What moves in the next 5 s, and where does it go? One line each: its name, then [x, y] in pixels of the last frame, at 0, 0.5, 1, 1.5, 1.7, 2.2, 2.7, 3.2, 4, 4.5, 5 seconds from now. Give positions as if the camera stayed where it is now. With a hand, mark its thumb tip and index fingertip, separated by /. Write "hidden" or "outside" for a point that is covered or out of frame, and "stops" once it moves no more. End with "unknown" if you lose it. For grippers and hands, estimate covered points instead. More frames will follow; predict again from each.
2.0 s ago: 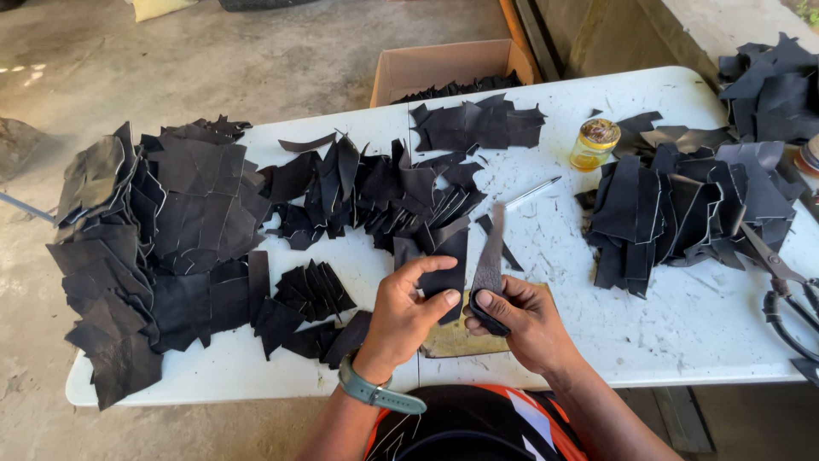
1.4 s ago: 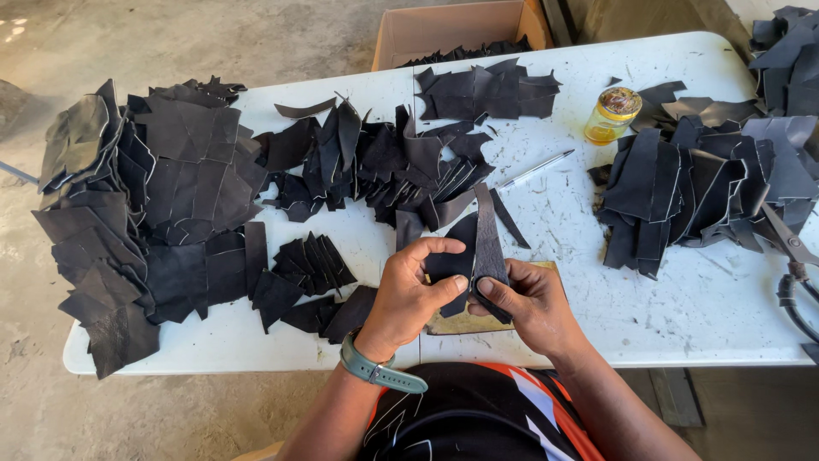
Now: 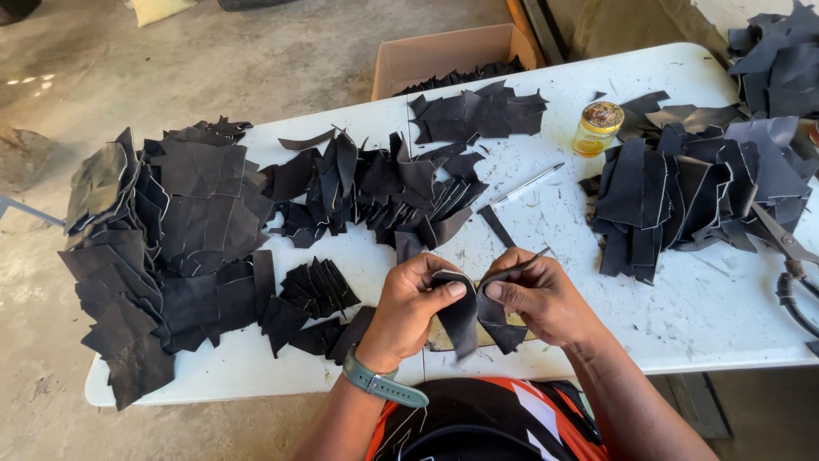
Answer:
wide curved black leather piece: [457, 314] [446, 306] [450, 310] [453, 330] [444, 316] [449, 317] [446, 314] [459, 292] [489, 288] [489, 321] [481, 311]
long narrow-tipped black leather piece: [496, 314] [485, 299] [484, 300] [485, 321] [475, 322] [483, 319] [480, 312] [495, 310] [528, 294] [533, 320] [516, 301]
left hand: [462, 285]/[460, 272] [458, 285]/[450, 258] [462, 291]/[453, 261] [466, 311]/[466, 285] [459, 284]/[461, 277] [462, 285]/[461, 270] [460, 284]/[451, 251] [484, 298]/[449, 259] [484, 291]/[473, 242] [505, 263]/[506, 252] [495, 262]/[491, 242]
right hand: [489, 288]/[488, 282] [481, 294]/[489, 293] [481, 297]/[491, 298] [482, 311]/[483, 295] [481, 294]/[489, 288] [485, 287]/[489, 280] [481, 288]/[491, 283] [488, 286]/[498, 277] [532, 269]/[540, 253] [533, 269]/[536, 261] [516, 269]/[519, 260]

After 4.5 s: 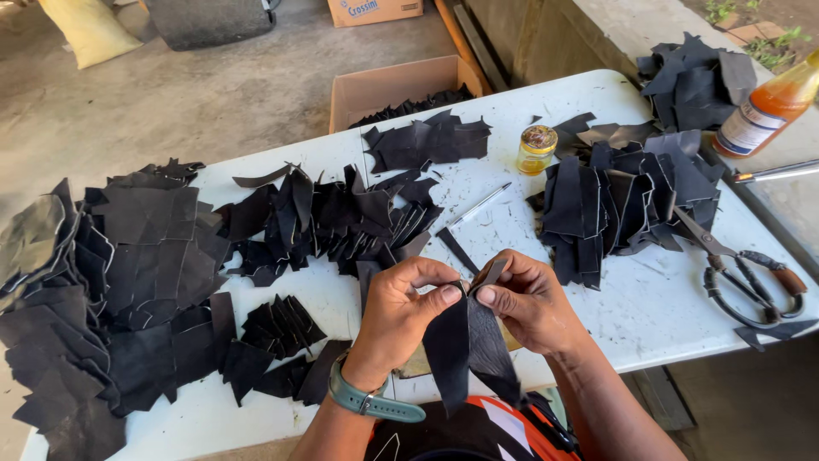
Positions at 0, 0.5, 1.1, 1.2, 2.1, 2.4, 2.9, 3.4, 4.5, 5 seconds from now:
wide curved black leather piece: [447, 348] [439, 339] [442, 348] [446, 357] [430, 267] [426, 279] [427, 269] [428, 270] [421, 261] [421, 268]
long narrow-tipped black leather piece: [489, 343] [473, 326] [470, 330] [470, 344] [466, 272] [462, 283] [463, 273] [465, 273] [455, 267] [456, 280]
left hand: [457, 290]/[458, 279] [448, 290]/[443, 270] [452, 297]/[445, 275] [452, 296]/[450, 276] [437, 308]/[443, 286] [431, 313]/[439, 290] [437, 308]/[441, 287] [439, 311]/[443, 288] [436, 300]/[435, 272] [429, 313]/[433, 275]
right hand: [485, 293]/[487, 285] [470, 294]/[473, 285] [467, 295]/[469, 292] [465, 301]/[470, 298] [468, 310]/[457, 306] [464, 319]/[457, 315] [459, 315]/[453, 309] [461, 317]/[456, 312] [446, 313]/[443, 300] [452, 318]/[442, 305]

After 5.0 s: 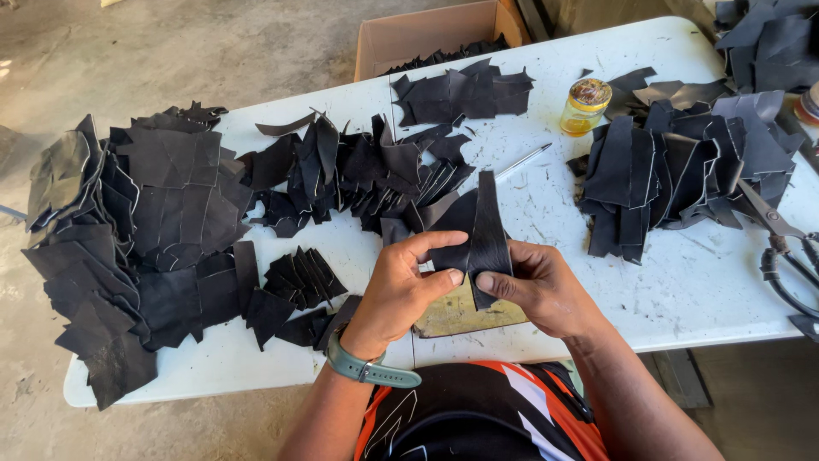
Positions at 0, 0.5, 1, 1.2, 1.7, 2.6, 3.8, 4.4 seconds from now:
wide curved black leather piece: [453, 228] [452, 230] [452, 225] [464, 227] [464, 225] [463, 227] [469, 225] [476, 231]
long narrow-tipped black leather piece: [489, 243] [487, 247] [489, 233] [501, 243] [499, 241] [494, 244] [506, 241] [510, 236]
left hand: [460, 275]/[466, 236] [460, 282]/[466, 240] [467, 273]/[470, 239] [465, 287]/[476, 244] [471, 282]/[478, 240] [465, 280]/[472, 245] [474, 290]/[483, 236] [479, 281]/[454, 218]
right hand: [483, 283]/[473, 269] [476, 284]/[471, 273] [482, 286]/[473, 263] [492, 293]/[480, 273] [489, 288]/[484, 272] [483, 290]/[480, 277] [494, 298]/[484, 264] [499, 284]/[492, 268]

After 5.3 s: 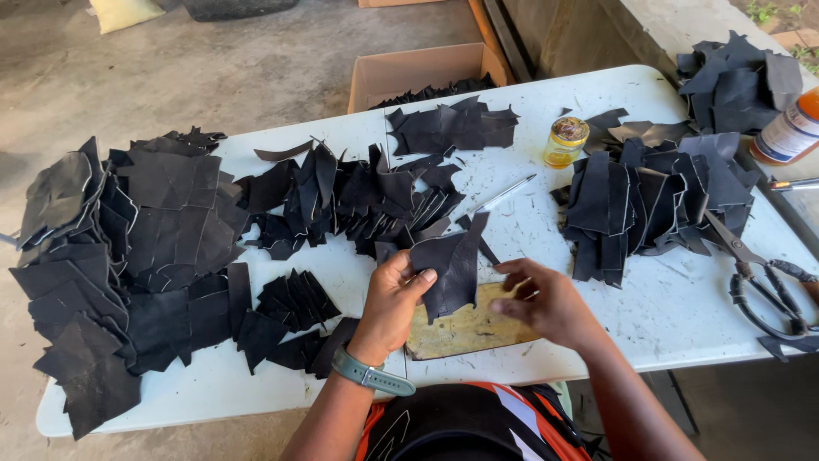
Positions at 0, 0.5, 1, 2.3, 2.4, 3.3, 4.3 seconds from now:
wide curved black leather piece: [435, 262] [394, 244] [435, 230] [362, 242] [361, 236] [615, 194] [615, 194]
long narrow-tipped black leather piece: [461, 269] [421, 254] [470, 226] [388, 243] [393, 238] [631, 204] [631, 204]
yellowish rectangular board: [476, 323] [491, 306] [497, 273] [499, 274] [492, 290] [492, 290] [501, 307]
left hand: [433, 271]/[440, 256] [376, 249]/[385, 249] [411, 258]/[430, 251] [353, 251]/[355, 244] [352, 247]/[356, 240] outside [428, 264]/[413, 244]
right hand: [490, 310]/[494, 275] [524, 305]/[533, 284] [539, 260]/[546, 246] [490, 285]/[473, 294] [503, 305]/[476, 337] [573, 232]/[600, 193] [483, 334]/[479, 300]

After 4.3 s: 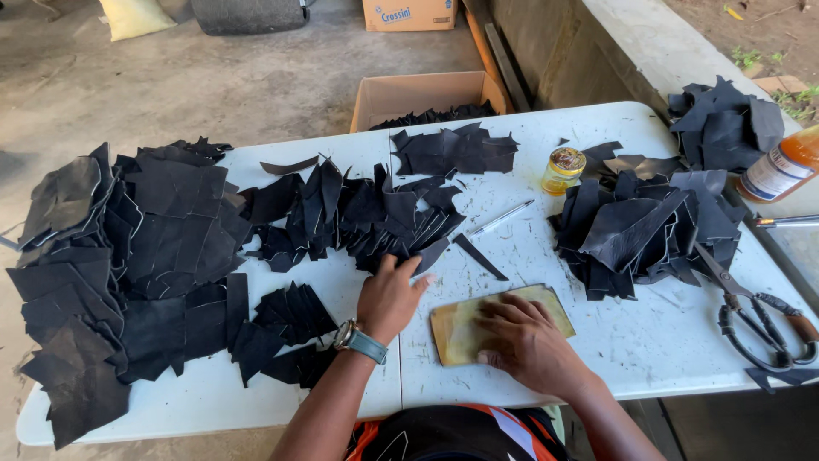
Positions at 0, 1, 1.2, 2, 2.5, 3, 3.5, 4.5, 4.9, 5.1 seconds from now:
yellowish rectangular board: [499, 324] [481, 334] [470, 327] [438, 314] stops
tapered black leather strip: hidden [422, 340] [386, 329] [380, 326] [417, 331] [419, 325] [410, 324] stops
flared triangular black leather piece: [430, 254] [430, 254] [430, 254] [397, 272] [452, 296] [474, 281] [456, 301] [436, 325] stops
left hand: [428, 279]/[414, 258] [415, 346]/[422, 343] [391, 328]/[398, 301] [385, 334]/[380, 287] [419, 340]/[423, 296] [419, 337]/[426, 289] [413, 342]/[421, 292] stops
right hand: [480, 350]/[477, 317] [454, 325]/[450, 308] [478, 358]/[472, 307] [411, 271]/[409, 266] [472, 306]/[464, 278] [489, 284]/[486, 267] [472, 329]/[465, 301] [456, 357]/[445, 343] [471, 342]/[443, 325] [469, 338]/[442, 311]

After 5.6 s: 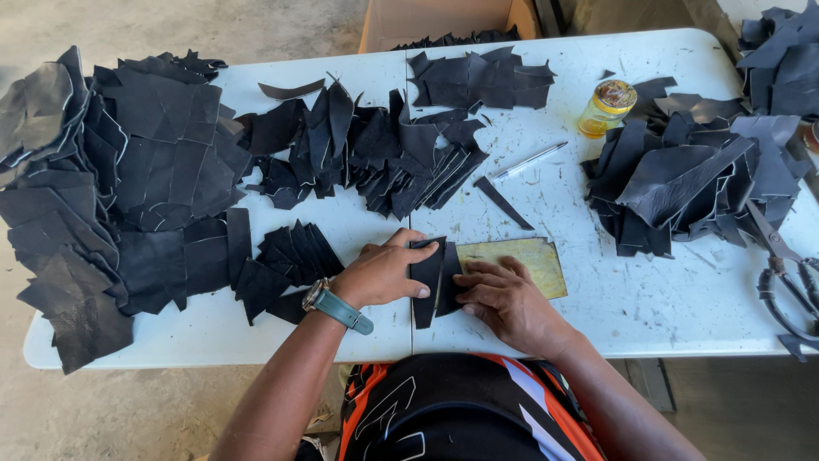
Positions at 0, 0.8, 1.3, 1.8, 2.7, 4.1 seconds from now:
tapered black leather strip: [426, 279] [426, 278] [424, 279] [431, 284] [463, 295] [471, 287]
flared triangular black leather piece: [450, 282] [450, 274] [451, 279] [458, 287] [495, 287] [496, 294]
left hand: [425, 297]/[434, 248] [426, 296]/[434, 248] [425, 297]/[434, 247] [444, 258]/[442, 251] [475, 262]/[477, 240] [491, 252]/[494, 228]
right hand: [467, 312]/[462, 303] [464, 302]/[460, 294] [490, 271]/[468, 246] [474, 281]/[475, 233] [496, 264]/[502, 258] [508, 255]/[510, 251]

